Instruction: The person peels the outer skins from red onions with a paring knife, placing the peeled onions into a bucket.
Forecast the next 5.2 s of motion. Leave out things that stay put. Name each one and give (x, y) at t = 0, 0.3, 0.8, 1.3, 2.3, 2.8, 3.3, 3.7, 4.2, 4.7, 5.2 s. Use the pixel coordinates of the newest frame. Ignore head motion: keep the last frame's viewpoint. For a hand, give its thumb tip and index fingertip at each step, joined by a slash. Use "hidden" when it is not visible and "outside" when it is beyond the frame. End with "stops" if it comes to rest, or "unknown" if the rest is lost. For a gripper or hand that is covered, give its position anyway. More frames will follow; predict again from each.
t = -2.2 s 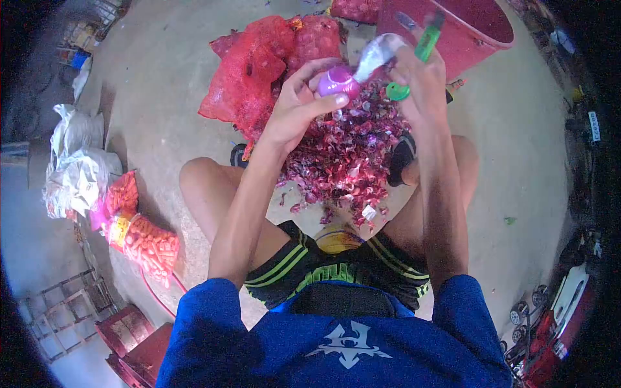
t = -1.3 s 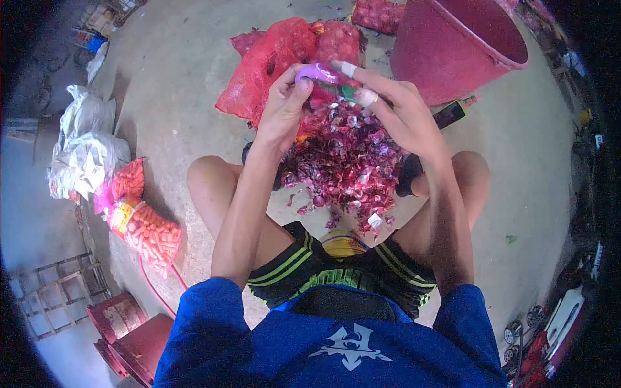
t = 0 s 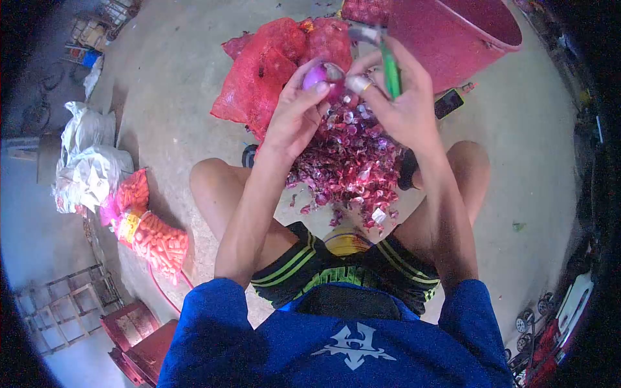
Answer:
green-handled paring knife: (389, 64) (451, 43) (373, 71) (339, 86) (397, 73) (419, 69) (414, 82) (411, 76) (406, 86) (342, 71) (333, 84)
small peeled red onion: (323, 81) (331, 83) (302, 71) (308, 77) outside hidden hidden hidden hidden hidden hidden
red onion with stem tip: hidden hidden hidden hidden hidden hidden hidden hidden (226, 87) (291, 76) (307, 71)
left hand: (321, 84)/(320, 57) (341, 97)/(326, 55) (291, 73)/(295, 59) (332, 95)/(292, 57) (419, 4)/outside (287, 70)/(290, 71) (283, 65)/(284, 61) (284, 62)/(281, 60) (231, 75)/(222, 65) (308, 96)/(283, 52) (310, 88)/(291, 50)
right hand: (353, 82)/(360, 37) (402, 48)/(421, 14) (371, 97)/(368, 61) (341, 101)/(342, 76) (398, 106)/(392, 88) (421, 109)/(418, 65) (407, 105)/(424, 82) (419, 99)/(413, 68) (421, 100)/(407, 72) (361, 89)/(355, 60) (351, 104)/(341, 57)

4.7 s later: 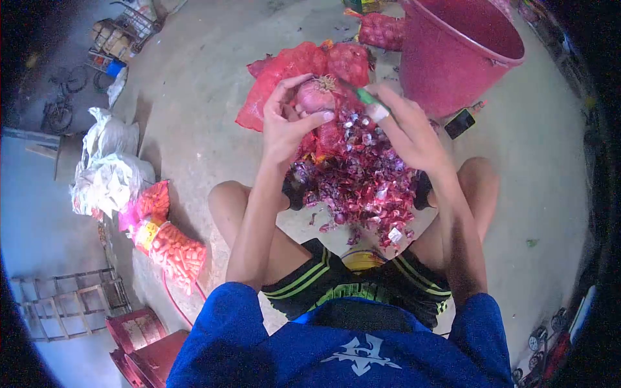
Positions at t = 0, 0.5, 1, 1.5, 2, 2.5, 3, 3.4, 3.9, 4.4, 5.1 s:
green-handled paring knife: (361, 94) (353, 106) (359, 103) (365, 105) (369, 106) (369, 104) (369, 106) (382, 92) (395, 84) (395, 90) (357, 103)
red onion with stem tip: (317, 98) (330, 93) (338, 94) (343, 89) (345, 90) (344, 98) (342, 100) (341, 104) (332, 87) (312, 79) (310, 86)
left hand: (332, 116)/(310, 76) (334, 109)/(317, 75) (343, 111)/(334, 83) (351, 105)/(335, 74) (352, 107)/(335, 74) (348, 111)/(337, 79) (350, 117)/(336, 82) (339, 124)/(335, 81) (344, 107)/(322, 65) (308, 95)/(303, 65) (329, 99)/(302, 67)
right hand: (377, 109)/(372, 84) (369, 123)/(360, 81) (376, 118)/(362, 81) (380, 119)/(370, 83) (383, 122)/(372, 87) (379, 120)/(365, 85) (375, 117)/(362, 87) (381, 90)/(372, 66) (393, 76)/(383, 55) (398, 88)/(395, 74) (364, 115)/(359, 94)

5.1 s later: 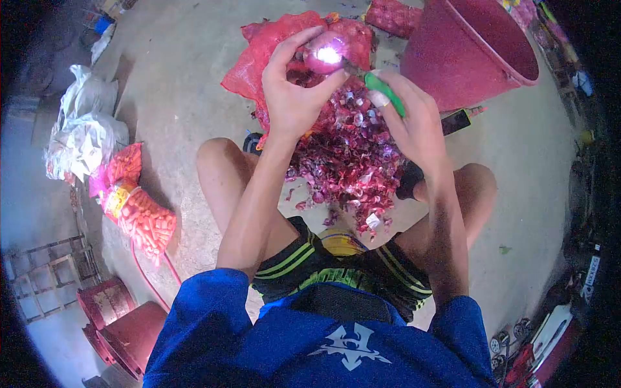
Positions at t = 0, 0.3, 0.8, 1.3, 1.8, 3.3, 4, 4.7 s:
green-handled paring knife: (375, 83) (373, 81) (369, 81) (384, 67) (427, 65) (421, 69) (424, 73) (427, 72)
red onion with stem tip: (326, 53) (327, 55) (339, 64) (348, 62) (362, 71) (359, 74) (360, 79) (352, 71)
left hand: (344, 72)/(320, 31) (344, 72)/(321, 31) (358, 84)/(340, 40) (359, 74)/(346, 38) (363, 79)/(356, 47) (368, 88)/(353, 56) (355, 81)/(350, 57) (336, 73)/(338, 44)
right hand: (380, 97)/(379, 74) (375, 95)/(377, 72) (377, 92)/(372, 58) (393, 78)/(384, 50) (399, 71)/(413, 37) (380, 82)/(396, 48) (392, 82)/(407, 45) (416, 76)/(420, 53)

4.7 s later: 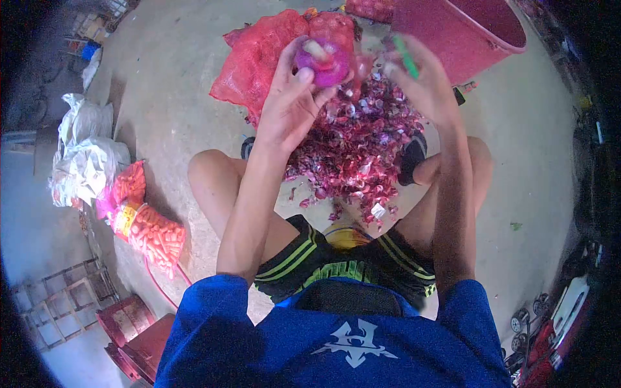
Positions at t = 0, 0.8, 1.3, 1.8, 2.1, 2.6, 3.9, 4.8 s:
green-handled paring knife: (404, 52) (343, 79) (344, 79) (337, 74) (330, 76) (339, 84) (339, 73) (329, 67)
red onion with stem tip: (322, 63) (309, 61) (314, 62) (309, 59) (305, 57) (312, 67) (306, 55) (299, 54)
left hand: (304, 69)/(305, 39) (319, 79)/(300, 42) (323, 79)/(302, 43) (330, 81)/(293, 41) (294, 63)/(283, 39) (280, 58)/(310, 55) (311, 77)/(283, 34) (310, 73)/(274, 44)
right hand: (392, 58)/(393, 33) (360, 95)/(355, 47) (360, 94)/(356, 47) (349, 90)/(351, 47) (351, 91)/(347, 43) (354, 97)/(355, 45) (351, 91)/(355, 41) (338, 88)/(353, 40)

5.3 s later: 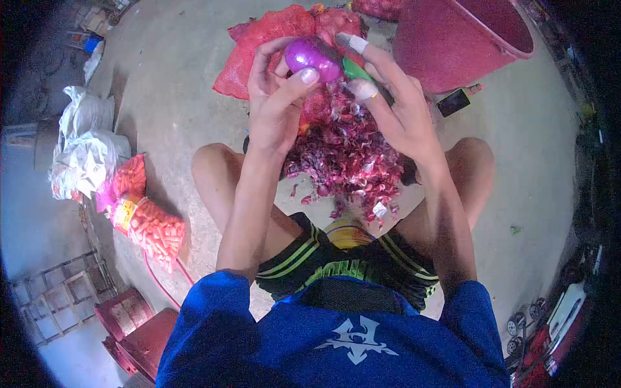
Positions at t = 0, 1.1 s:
left hand: (313, 75)/(289, 38) (303, 62)/(308, 51)
right hand: (359, 85)/(353, 36) (370, 91)/(352, 54)

